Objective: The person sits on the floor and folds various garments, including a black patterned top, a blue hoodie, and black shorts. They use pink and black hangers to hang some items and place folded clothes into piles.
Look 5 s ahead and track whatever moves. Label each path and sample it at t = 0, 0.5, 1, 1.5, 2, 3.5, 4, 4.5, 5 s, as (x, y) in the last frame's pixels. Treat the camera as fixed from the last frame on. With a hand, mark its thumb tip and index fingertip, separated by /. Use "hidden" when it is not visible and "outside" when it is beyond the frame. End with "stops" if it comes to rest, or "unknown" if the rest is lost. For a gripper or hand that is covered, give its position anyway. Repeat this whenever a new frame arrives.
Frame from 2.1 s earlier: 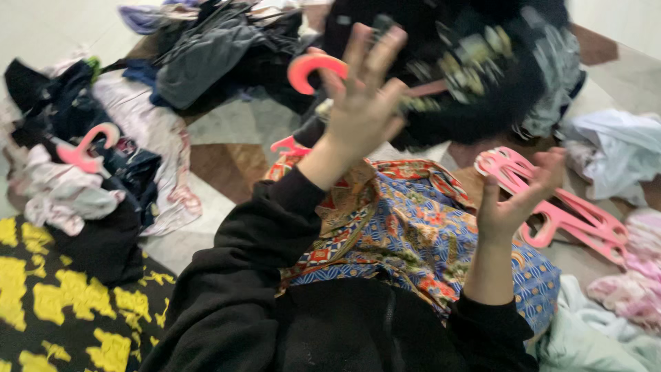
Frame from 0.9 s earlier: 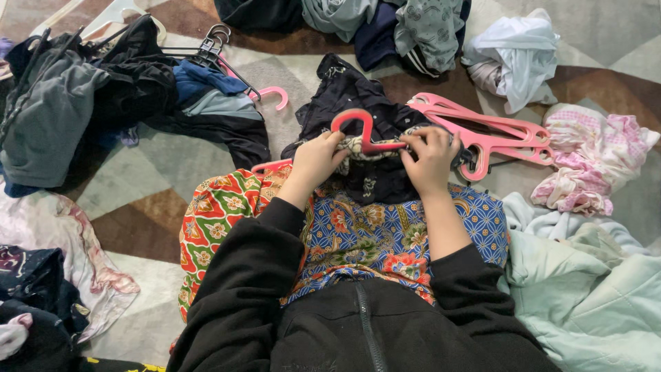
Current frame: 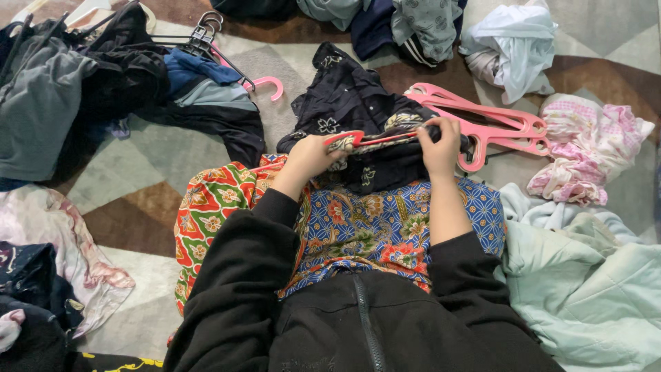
black floral patterned top: (356, 124) (372, 131) (361, 120) (361, 121) (353, 119) (369, 127) (361, 124) stops
coral pink plastic hanger: (362, 142) (343, 103) (359, 152) (369, 147) (370, 148) (456, 154) (421, 123) (378, 143) (338, 101)
left hand: (345, 153)/(340, 144) (321, 124)/(317, 111) (352, 162)/(350, 152) (325, 146)/(323, 141) (349, 169)/(351, 139) (309, 119)/(308, 122) (360, 154)/(339, 111) (358, 148)/(361, 139) (303, 109)/(314, 114)
right hand: (419, 130)/(429, 126) (462, 116)/(481, 109) (369, 157)/(367, 150) (379, 151)/(383, 148) (386, 151)/(393, 147) (496, 142)/(496, 135) (482, 136)/(484, 143) (440, 135)/(440, 133) (416, 146)/(426, 124)

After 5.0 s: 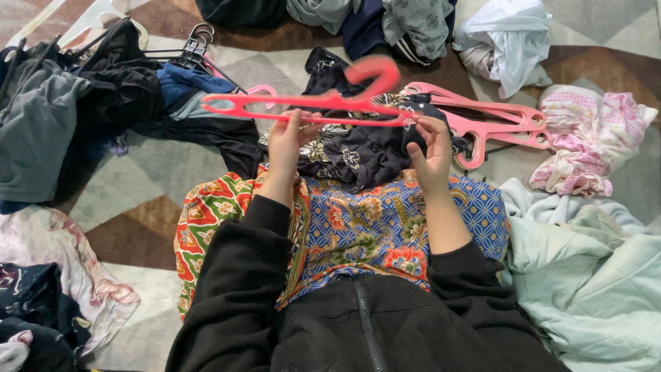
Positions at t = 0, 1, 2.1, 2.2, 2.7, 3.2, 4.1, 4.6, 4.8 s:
black floral patterned top: (349, 134) (349, 134) (366, 127) (360, 119) (288, 96) (329, 127) (323, 125) (327, 131) (334, 130)
coral pink plastic hanger: (325, 106) (389, 133) (489, 124) (490, 116) (479, 120) (473, 119) stops
left hand: (296, 113)/(307, 117) (349, 150)/(362, 136) (329, 129)/(334, 123) (290, 109)/(296, 100) (246, 100)/(245, 93) (364, 174)/(375, 163) (325, 161)/(330, 157) (328, 127)/(333, 120) (350, 151)/(360, 142)
right hand: (410, 145)/(419, 121) (461, 132)/(454, 101) (497, 148)/(499, 142) (499, 148)/(501, 141) (484, 149)/(495, 145) (382, 156)/(388, 127) (364, 172)/(365, 148) (359, 163)/(376, 119) (359, 172)/(361, 140)

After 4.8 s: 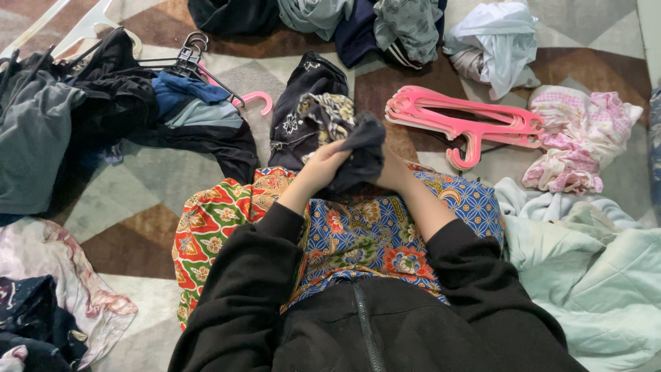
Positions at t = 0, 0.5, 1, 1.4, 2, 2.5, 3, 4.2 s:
black floral patterned top: (333, 132) (355, 115) (372, 141) (352, 126) (365, 141) (387, 145) (372, 142) (377, 144)
left hand: (348, 153)/(358, 144) (334, 144)/(310, 94) (279, 115)/(272, 114) (243, 101)/(242, 97) (361, 169)/(370, 159) (344, 160)/(347, 144) (347, 166)/(358, 142) (312, 146)/(319, 126)
right hand: (357, 173)/(359, 142) (422, 122)/(421, 102) (476, 108)/(482, 88) (470, 86)/(464, 78) (397, 175)/(390, 120) (450, 127)/(432, 112) (363, 180)/(362, 123) (437, 133)/(437, 113)

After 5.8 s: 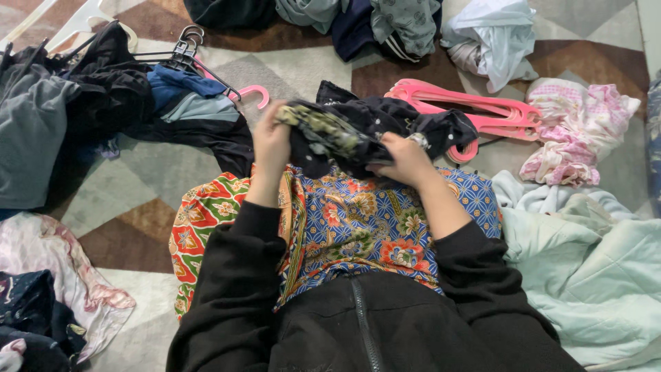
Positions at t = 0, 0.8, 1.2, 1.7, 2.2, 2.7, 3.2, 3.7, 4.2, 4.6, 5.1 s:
black floral patterned top: (362, 132) (351, 179) (355, 108) outside (370, 179) (386, 162) (368, 89) (404, 118) (370, 145) (351, 82) (364, 100)
left hand: (286, 120)/(290, 103) (269, 219)/(291, 212) (266, 274)/(276, 256) (178, 147)/(173, 95) (303, 279)/(312, 257) (213, 147)/(230, 121) (225, 14)/(229, 6) (342, 150)/(351, 125) (382, 58)/(386, 36) outside (246, 27)/(252, 25)
right hand: (373, 167)/(376, 150) (433, 244)/(430, 211) (438, 68)/(436, 61) outside (424, 245)/(406, 224) (552, 146)/(548, 145) (556, 5)/(553, 13) (500, 18)/(504, 13) (398, 111)/(422, 80) (453, 98)/(449, 81) (479, 64)/(479, 54)

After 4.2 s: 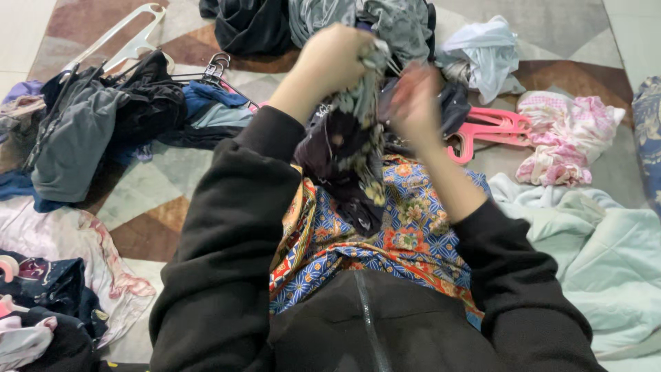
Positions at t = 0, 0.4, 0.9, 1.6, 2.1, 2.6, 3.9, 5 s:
black floral patterned top: (356, 139) (341, 90) (349, 97) (453, 144) (409, 129) (372, 138) (380, 159) (558, 154)
left hand: (363, 66)/(365, 50) (249, 5)/outside (255, 41)/(260, 40) (357, 169)/(356, 148) (360, 145)/(359, 138) (386, 155)/(396, 124) (374, 185)/(384, 149) (403, 161)/(400, 122)
right hand: (379, 112)/(398, 85) (432, 107)/(427, 93) (443, 71)/(442, 63) (415, 166)/(426, 144) (470, 90)/(509, 56) (391, 128)/(386, 111) (421, 158)/(440, 134) (462, 155)/(491, 122)

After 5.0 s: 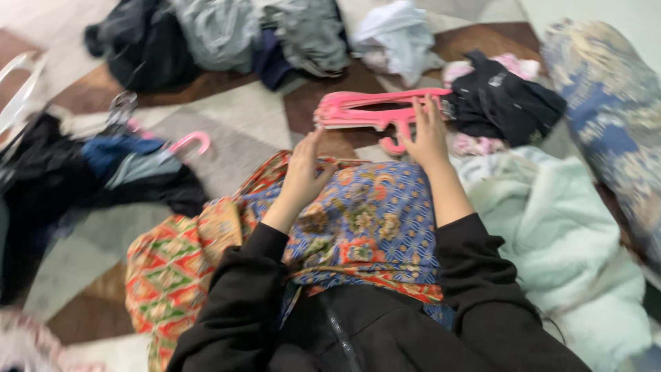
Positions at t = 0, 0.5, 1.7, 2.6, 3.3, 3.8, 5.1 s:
blue hoodie with lettering: (116, 153) (116, 153) (101, 156) (250, 149) (256, 199) (297, 206) (229, 147)
plain black garment: (43, 170) (43, 170) (43, 170) (43, 170) (43, 170) (159, 168) (45, 232)
left hand: (334, 164)/(319, 125) (152, 218)/(112, 204) (150, 220)/(134, 212) (184, 178)/(174, 165) (354, 235)/(369, 219) (251, 161)/(230, 136) outside
right hand: (398, 136)/(415, 98) (207, 183)/(181, 147) (167, 144)/(162, 136) (380, 118)/(376, 109) (316, 158)/(303, 155) (316, 193)/(315, 180) (375, 108)/(370, 96)

